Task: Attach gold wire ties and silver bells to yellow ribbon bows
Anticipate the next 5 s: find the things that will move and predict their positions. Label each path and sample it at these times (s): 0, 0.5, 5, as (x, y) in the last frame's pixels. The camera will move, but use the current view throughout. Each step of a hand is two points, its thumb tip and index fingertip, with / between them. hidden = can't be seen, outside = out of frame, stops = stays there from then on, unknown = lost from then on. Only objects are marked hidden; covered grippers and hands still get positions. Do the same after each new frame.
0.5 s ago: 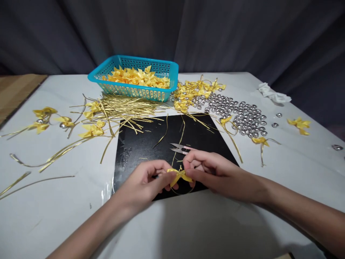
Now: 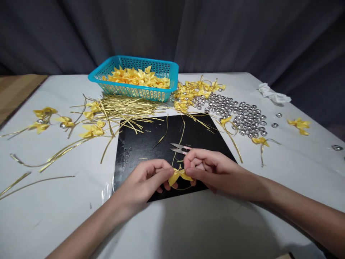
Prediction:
left hand: (178, 169)/(174, 184) (182, 167)/(176, 172) unknown
right hand: (183, 174)/(186, 173) (187, 167)/(183, 170) unknown

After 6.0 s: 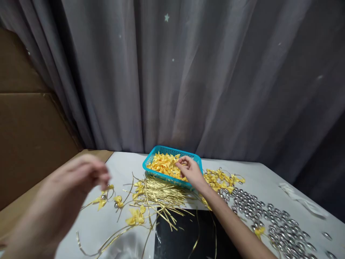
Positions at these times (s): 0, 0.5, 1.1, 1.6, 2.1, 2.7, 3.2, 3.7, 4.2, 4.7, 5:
yellow ribbon bow: (177, 163) (191, 209) (199, 232) (201, 240) (200, 229) (190, 214) (190, 213) (193, 230) (196, 233) (196, 230) (195, 230)
left hand: (99, 171)/(107, 171) (186, 205)/(188, 191) (199, 227)/(193, 233) (194, 228)/(192, 238) (190, 219)/(188, 228) (192, 214)/(191, 212) (188, 204)/(185, 196) (185, 220)/(182, 228) (187, 225)/(188, 231) (189, 225)/(190, 231) (187, 231)/(194, 229)
right hand: (176, 162)/(175, 161) (196, 206)/(194, 211) (201, 215)/(198, 223) (203, 226)/(203, 234) (208, 210)/(204, 218) (197, 212)/(193, 212) (199, 211)/(195, 213) (203, 223)/(200, 228) (203, 225)/(203, 231) (203, 222)/(198, 228) (202, 229)/(200, 234)

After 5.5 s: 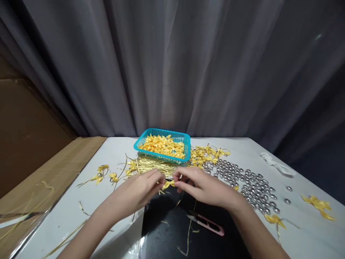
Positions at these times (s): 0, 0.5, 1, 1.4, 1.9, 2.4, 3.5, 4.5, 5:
yellow ribbon bow: (169, 184) (167, 183) (165, 172) (167, 170) (165, 177) (166, 177) (165, 175) (159, 188) (158, 192)
left hand: (162, 184)/(163, 189) (163, 183)/(163, 187) (162, 175)/(161, 181) (162, 173)/(161, 180) (162, 175)/(161, 180) (162, 175)/(162, 181) (166, 176)/(166, 174) (162, 186)/(161, 188) (158, 191)/(157, 193)
right hand: (177, 184)/(177, 188) (171, 181)/(172, 185) (168, 169)/(177, 172) (157, 177)/(163, 182) (169, 174)/(166, 177) (170, 173)/(171, 179) (167, 178)/(166, 170) (159, 193)/(165, 185) (154, 205)/(158, 190)

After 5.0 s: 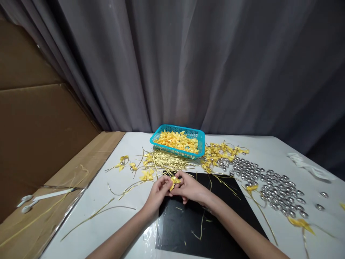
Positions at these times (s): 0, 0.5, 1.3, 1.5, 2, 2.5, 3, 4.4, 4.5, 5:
yellow ribbon bow: (174, 181) (178, 189) stops
gold wire tie: (204, 213) (204, 213) (204, 213) (204, 213) (212, 205) (216, 201) (221, 202) (211, 181) (210, 184) (197, 169)
left hand: (174, 180)/(173, 183) (178, 186)/(176, 188) (177, 190)/(176, 187) (177, 189)/(175, 186) (177, 189)/(175, 188) (177, 187)/(174, 186) (191, 186)/(191, 171) (200, 166)/(202, 172) (201, 168)/(201, 171) (176, 150)/(173, 149)
right hand: (170, 192)/(174, 180) (180, 195)/(182, 196) (221, 177)/(217, 177) (214, 178)/(218, 183) (207, 176)/(209, 176) (208, 172)/(207, 173) (210, 179)/(207, 177) (205, 178)/(197, 176) (202, 182)/(195, 172) (197, 170)/(192, 176)

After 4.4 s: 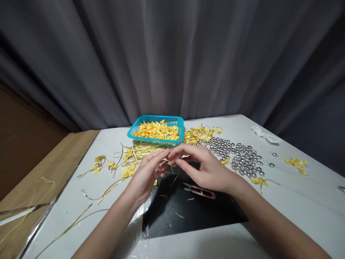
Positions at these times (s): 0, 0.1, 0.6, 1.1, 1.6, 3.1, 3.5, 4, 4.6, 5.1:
gold wire tie: (171, 164) (170, 168) (162, 155) (156, 140) (156, 138) (155, 138) (160, 140) (160, 161) (177, 156) (176, 155)
left hand: (172, 150)/(175, 156) (173, 152)/(174, 155) (147, 138)/(146, 139) (125, 129)/(122, 131) (124, 131)/(121, 133) (122, 130)/(119, 131) (128, 134)/(127, 136) (144, 162)/(138, 166) (175, 155)/(176, 160) (169, 151)/(173, 154)
right hand: (178, 162)/(168, 161) (174, 166)/(166, 157) (170, 156)/(167, 162) (186, 144)/(185, 147) (191, 141)/(190, 142) (189, 142)/(188, 142) (194, 137)/(191, 139) (180, 157)/(177, 159) (180, 151)/(178, 153) (178, 154)/(174, 156)

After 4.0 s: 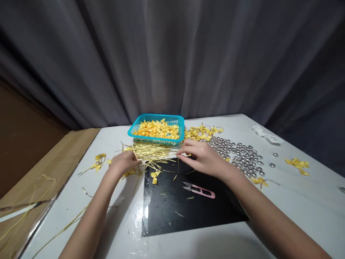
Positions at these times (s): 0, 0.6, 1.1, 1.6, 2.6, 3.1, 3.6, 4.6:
gold wire tie: (160, 159) (177, 154) (175, 153) (177, 158) (177, 166) (175, 166) (175, 165) (172, 169)
left hand: (144, 161)/(138, 165) (175, 154)/(176, 159) (169, 149)/(174, 152) (175, 156)/(174, 152) (172, 153)/(172, 155) (170, 154)/(170, 156) (169, 154)/(170, 157) (170, 155)/(170, 153)
right hand: (180, 156)/(177, 158) (180, 149)/(178, 152) (178, 153)/(174, 155) (177, 154)/(173, 154) (172, 156)/(168, 155) (171, 156)/(175, 155) (172, 155)/(173, 152) (172, 159)/(172, 156)

